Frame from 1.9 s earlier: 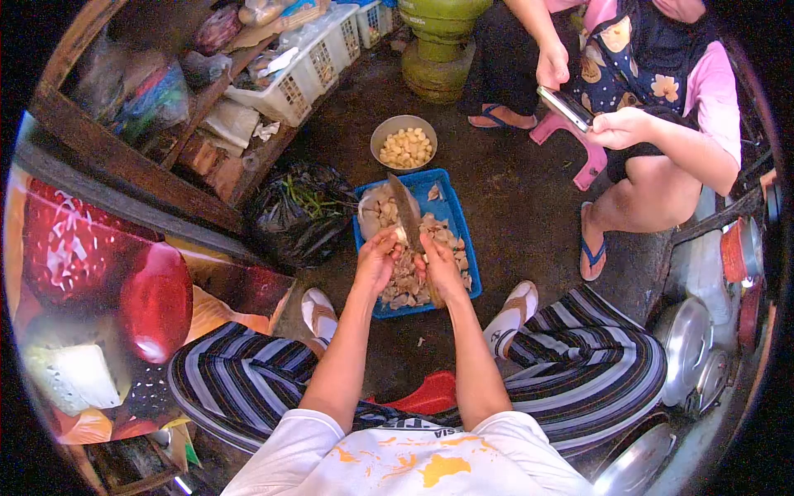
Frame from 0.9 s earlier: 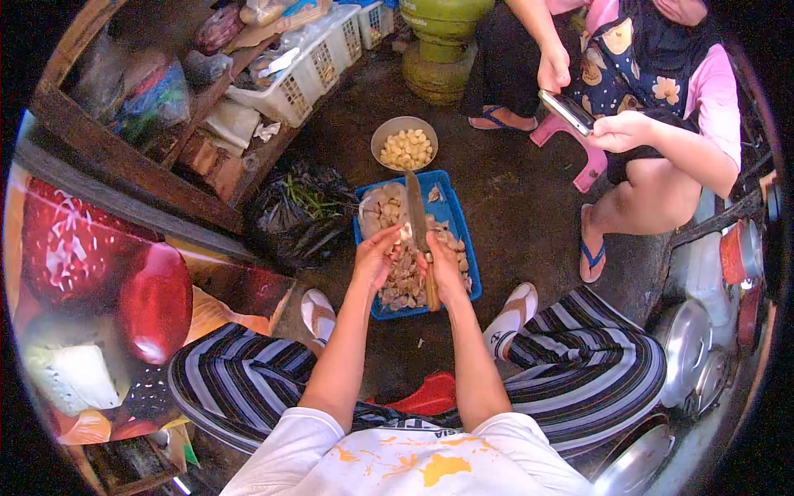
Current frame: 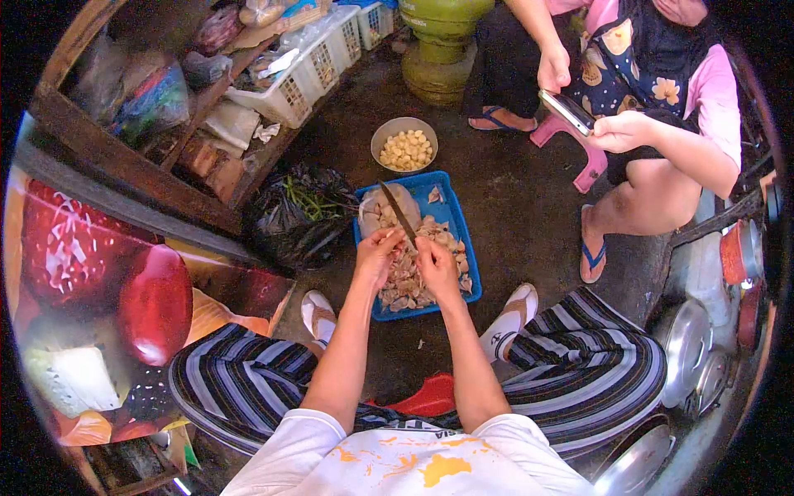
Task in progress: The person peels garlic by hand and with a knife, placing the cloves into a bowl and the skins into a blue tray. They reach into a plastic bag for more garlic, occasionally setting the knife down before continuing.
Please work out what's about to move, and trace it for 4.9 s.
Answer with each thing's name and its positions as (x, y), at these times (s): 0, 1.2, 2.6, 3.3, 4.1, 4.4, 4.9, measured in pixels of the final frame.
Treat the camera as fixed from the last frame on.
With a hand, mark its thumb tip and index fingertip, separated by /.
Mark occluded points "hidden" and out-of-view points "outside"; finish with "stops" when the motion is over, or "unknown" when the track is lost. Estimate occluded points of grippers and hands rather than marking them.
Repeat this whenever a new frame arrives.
kitchen knife with wooden handle: (413, 241) (446, 239) (424, 233) (410, 232) (423, 240) stops
garlic clove: hidden hidden (381, 230) (397, 232) (405, 238) stops
left hand: (401, 233)/(399, 231) (397, 228)/(397, 224) (398, 230)/(398, 222) (401, 237)/(398, 229) (405, 245)/(407, 234) (406, 243)/(411, 225) (412, 249)/(410, 234)
right hand: (421, 240)/(418, 255) (455, 232)/(445, 249) (430, 236)/(425, 235) (416, 240)/(412, 232) (432, 231)/(423, 250) stops

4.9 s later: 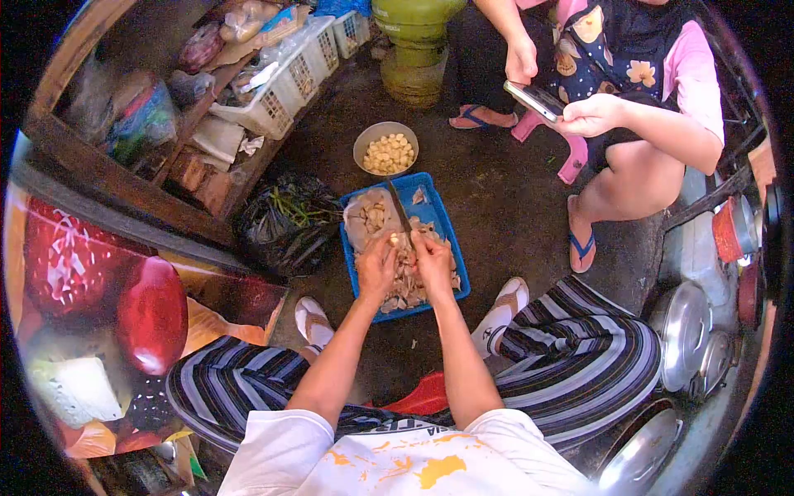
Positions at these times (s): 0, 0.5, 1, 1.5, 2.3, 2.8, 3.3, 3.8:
kitchen knife with wooden handle: (409, 236) (424, 235) (393, 240) (397, 239) (404, 232) (398, 236) (401, 237) (413, 236)
garlic clove: (393, 239) (375, 228) (378, 231) (381, 232) (386, 228) (384, 228) (388, 230) (397, 228)
left hand: (395, 248)/(393, 233) (372, 228)/(376, 219) (377, 231)/(377, 226) (377, 229)/(378, 223) (366, 225)/(372, 223) (375, 226)/(379, 222) (380, 226)/(382, 222) (388, 229)/(388, 222)
right hand: (418, 232)/(409, 248) (422, 242)/(428, 241) (398, 236)/(392, 248) (404, 233)/(398, 250) (413, 226)/(405, 246) (406, 229)/(399, 246) (410, 232)/(400, 248) (422, 228)/(414, 246)

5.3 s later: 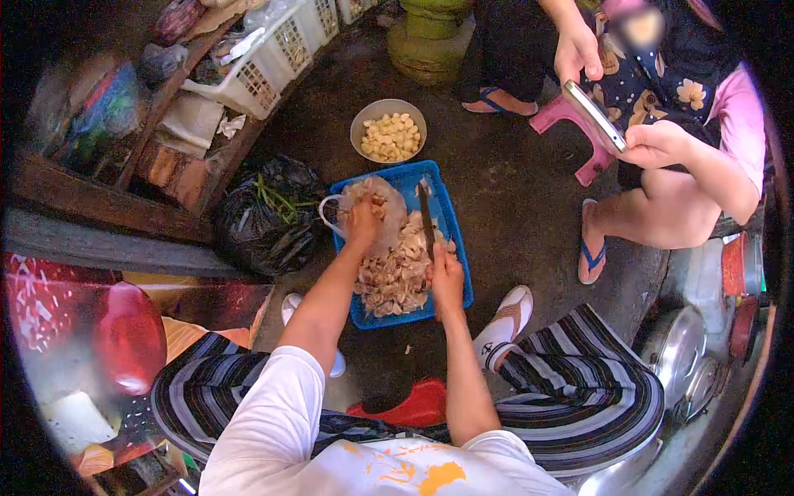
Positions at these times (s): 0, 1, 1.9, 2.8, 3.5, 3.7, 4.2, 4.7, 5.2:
kitchen knife with wooden handle: (431, 247) (432, 246) (423, 248) (420, 243) (397, 262) (395, 263) (393, 259) (400, 250) (393, 250)
garlic clove: hidden (402, 248) (388, 252) (393, 256) (373, 244) (372, 244) (371, 246) (381, 254) (370, 245)
left hand: (378, 211)/(375, 201) (402, 249)/(403, 238) (391, 253)/(379, 244) (394, 259)/(389, 246) (375, 250)/(372, 238) stops
right hand: (436, 247)/(427, 259) (413, 258)/(416, 249) (400, 265)/(403, 256) (406, 257)/(406, 255) (396, 259)/(390, 241) (395, 261)/(388, 244) (390, 262)/(389, 250) (410, 251)/(399, 272) (402, 249)/(392, 268)

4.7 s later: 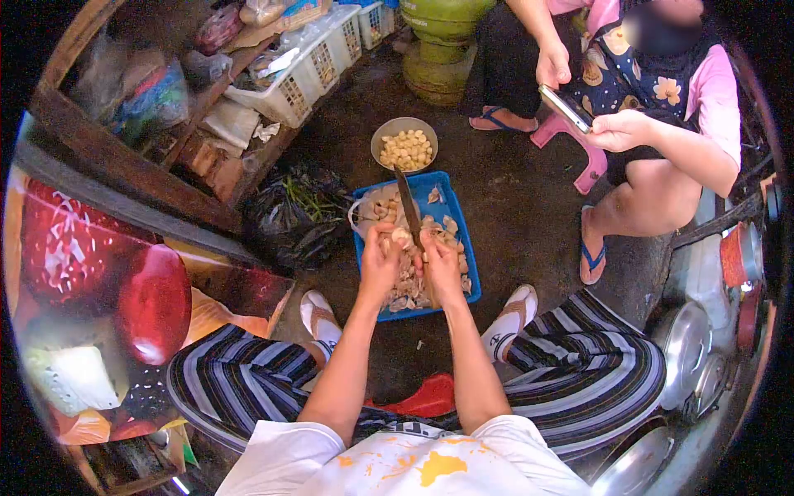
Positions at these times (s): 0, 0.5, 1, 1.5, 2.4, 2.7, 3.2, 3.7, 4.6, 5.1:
garlic clove: (399, 236) (391, 230) (379, 228) (387, 229) (393, 231) (394, 232) (398, 231) (401, 229) (392, 233) (391, 233)
left hand: (400, 238)/(395, 226) (398, 235)/(394, 225) (370, 229)/(381, 224) (384, 228)/(386, 225) (396, 230)/(398, 223) (393, 230)/(397, 224) stops
right hand: (424, 234)/(415, 252) (418, 230)/(409, 248) (433, 230)/(422, 243) (416, 239)/(427, 225) (413, 235)/(406, 250) (418, 233)/(411, 255) (427, 230)/(415, 248) (434, 226)/(423, 237) (412, 239)/(402, 237) (412, 237)/(403, 251)

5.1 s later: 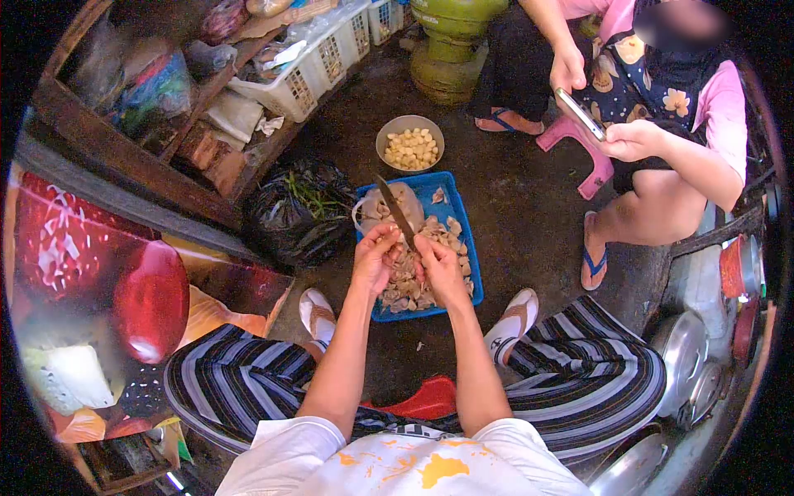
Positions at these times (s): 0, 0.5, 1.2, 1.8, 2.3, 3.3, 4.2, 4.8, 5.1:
kitchen knife with wooden handle: (411, 239) (418, 236) (425, 236) (425, 234) (416, 238) (422, 235) (430, 236) (453, 245) (453, 240)
garlic clove: (397, 234) (403, 233) (406, 230) (409, 230) (399, 231) (406, 230) (412, 230) (402, 169) hidden
left hand: (395, 231)/(393, 227) (394, 230)/(393, 224) (409, 233)/(408, 223) (402, 232)/(404, 223) (402, 230)/(401, 221) (406, 232)/(405, 225) (409, 229)/(410, 225) (398, 165)/(400, 161) (396, 131)/(397, 129)
right hand: (419, 239)/(409, 253) (428, 236)/(422, 256) (438, 232)/(427, 249) (438, 230)/(424, 246) (426, 237)/(414, 235) (434, 233)/(425, 251) (443, 231)/(430, 245) (461, 237)/(452, 251) (461, 238)/(452, 250)

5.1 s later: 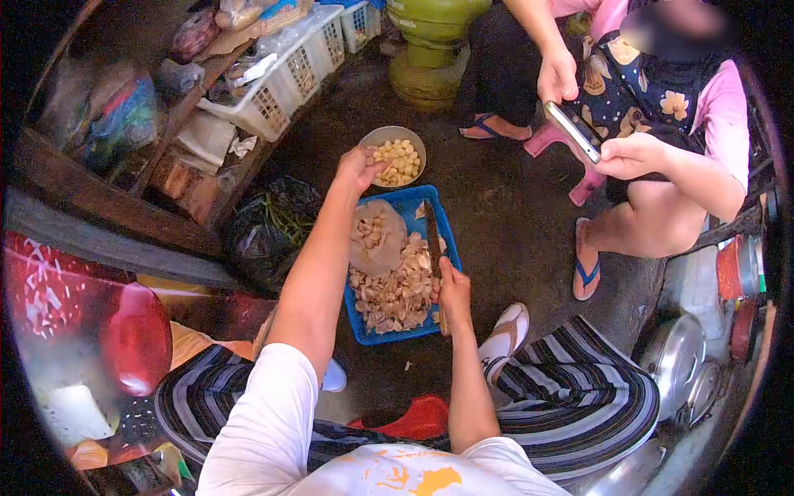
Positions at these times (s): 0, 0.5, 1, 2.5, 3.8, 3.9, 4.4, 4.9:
kitchen knife with wooden handle: (435, 263) (428, 267) (392, 274) (402, 270) (407, 269) (400, 270) (392, 273) (395, 275)
left hand: (372, 147)/(374, 144) (381, 246)/(385, 239) (377, 266)/(377, 265) (390, 280)/(387, 266) (371, 262)/(376, 251) (373, 262)/(376, 251) (382, 266)/(380, 257) (379, 267)/(379, 259)
right hand: (443, 260)/(435, 272) (420, 277)/(429, 274) (400, 278)/(392, 287) (412, 264)/(408, 288) (413, 270)/(412, 267) (409, 271)/(401, 279) (401, 274)/(397, 294) (403, 272)/(396, 289)

